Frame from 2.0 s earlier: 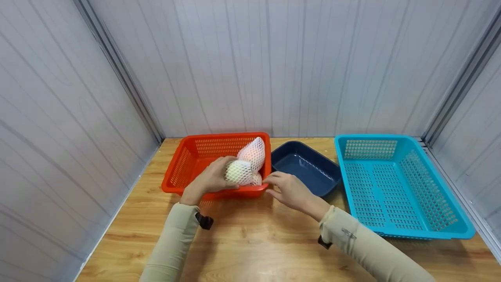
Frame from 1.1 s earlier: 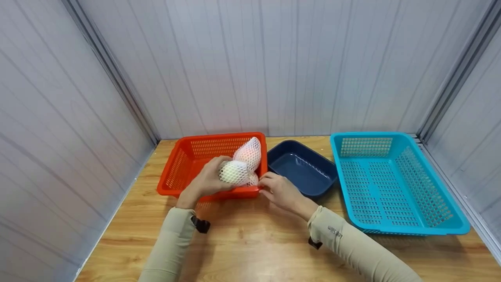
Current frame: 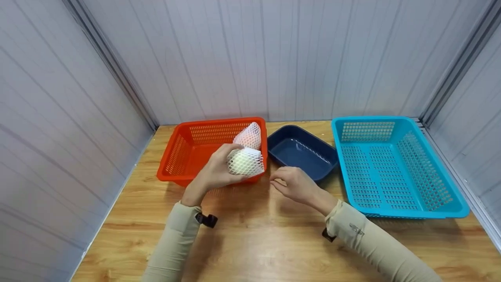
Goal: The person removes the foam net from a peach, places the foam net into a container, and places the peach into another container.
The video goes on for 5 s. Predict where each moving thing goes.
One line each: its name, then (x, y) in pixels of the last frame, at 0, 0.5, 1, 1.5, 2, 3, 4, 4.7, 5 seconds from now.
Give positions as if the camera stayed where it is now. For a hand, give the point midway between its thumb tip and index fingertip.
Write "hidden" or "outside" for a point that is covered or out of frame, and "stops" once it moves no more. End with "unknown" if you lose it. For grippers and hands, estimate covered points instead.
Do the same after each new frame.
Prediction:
pale yellow peach: (243, 162) (257, 166) (274, 173) (284, 180) (293, 187) (298, 195) (296, 191) stops
white foam net: (246, 162) (260, 166) (278, 173) (287, 180) (296, 187) (301, 195) (298, 191) stops
left hand: (243, 161) (258, 166) (274, 174) (284, 180) (292, 186) (297, 194) (294, 190) (294, 191) (289, 190)
right hand: (268, 180) (291, 180) (314, 184) (326, 184) (332, 191) (327, 197) stops

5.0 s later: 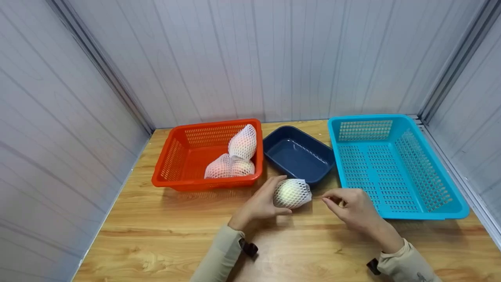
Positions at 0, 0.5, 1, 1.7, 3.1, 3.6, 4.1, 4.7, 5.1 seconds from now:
pale yellow peach: (291, 193) (290, 194) (290, 194) (290, 194) (294, 195) (296, 199) (294, 199) (291, 204) (294, 207)
white foam net: (293, 193) (290, 194) (290, 194) (290, 194) (296, 195) (297, 199) (295, 199) (292, 204) (296, 207)
left hand: (286, 193) (271, 203) (262, 222) (264, 206) (289, 187) (292, 193) (287, 194) (284, 199) (290, 203)
right hand: (320, 200) (321, 200) (321, 212) (314, 219) (316, 228) (313, 228) (316, 221) (314, 211) (307, 210)

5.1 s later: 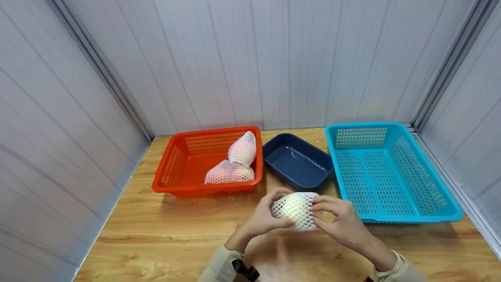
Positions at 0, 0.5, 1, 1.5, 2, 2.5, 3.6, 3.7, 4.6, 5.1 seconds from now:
pale yellow peach: (295, 210) (297, 212) (300, 212) (300, 212) (302, 211) (311, 213) (320, 216) (320, 216) (334, 212) (335, 211)
white foam net: (297, 210) (301, 214) (300, 213) (301, 212) (302, 212) (299, 211) (285, 209) (285, 208) (291, 177) (299, 165)
left hand: (290, 207) (295, 208) (289, 204) (284, 207) (284, 207) (277, 206) (265, 201) (265, 200) (267, 180) (281, 174)
right hand: (307, 214) (299, 218) (298, 217) (302, 216) (305, 216) (312, 216) (317, 221) (318, 221) (332, 217) (332, 215)

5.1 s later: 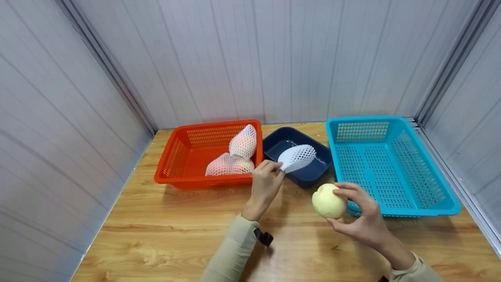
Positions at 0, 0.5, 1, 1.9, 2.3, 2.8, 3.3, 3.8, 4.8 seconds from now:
pale yellow peach: (330, 201) (330, 201) (329, 203) (328, 203) (330, 203) (331, 204) (330, 204) (329, 203) (352, 180)
white foam net: (297, 157) (300, 151) (297, 147) (292, 153) (292, 155) (292, 156) (292, 157) (294, 156) (291, 159)
left hand: (280, 166) (288, 159) (286, 153) (282, 155) (285, 161) (296, 167) (296, 166) (296, 164) (329, 187)
right hand: (328, 206) (329, 207) (328, 208) (328, 208) (329, 208) (330, 209) (330, 208) (328, 207) (353, 182)

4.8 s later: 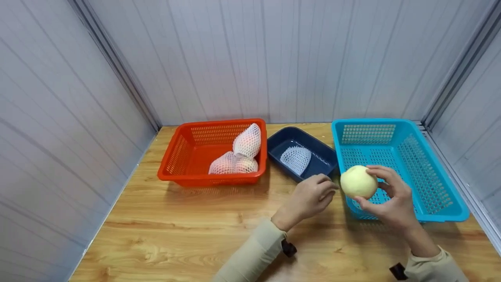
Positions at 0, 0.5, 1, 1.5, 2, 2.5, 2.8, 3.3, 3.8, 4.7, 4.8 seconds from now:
pale yellow peach: (359, 183) (368, 184) (367, 195) (366, 198) (366, 200) (368, 200) (370, 200) stops
left hand: (334, 189) (356, 207) (356, 210) (355, 209) (355, 209) (355, 209) (355, 209) (355, 208) (342, 205) (262, 159) (256, 154)
right hand: (359, 185) (367, 179) (360, 190) (357, 195) (359, 195) (362, 192) (364, 190) (367, 187) (356, 178) (335, 187) (335, 188)

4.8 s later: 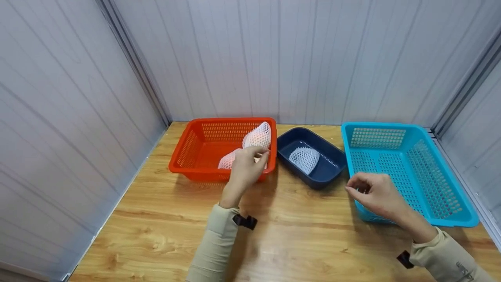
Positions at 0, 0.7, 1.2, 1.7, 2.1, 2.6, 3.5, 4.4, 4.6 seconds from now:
pink-red peach: (257, 139) (257, 139) (258, 141) (258, 141) (258, 139) (259, 137) (274, 153) (294, 187) (297, 190)
white foam net: (258, 137) (258, 137) (260, 138) (260, 138) (260, 137) (262, 135) (278, 151) (300, 186) (302, 190)
left hand: (267, 151) (250, 129) (254, 131) (257, 139) (257, 138) (257, 137) (272, 153) (295, 185) (297, 189)
right hand: (344, 188) (340, 196) (336, 203) (335, 204) (336, 204) (335, 204) (338, 206) (325, 191) (321, 191)

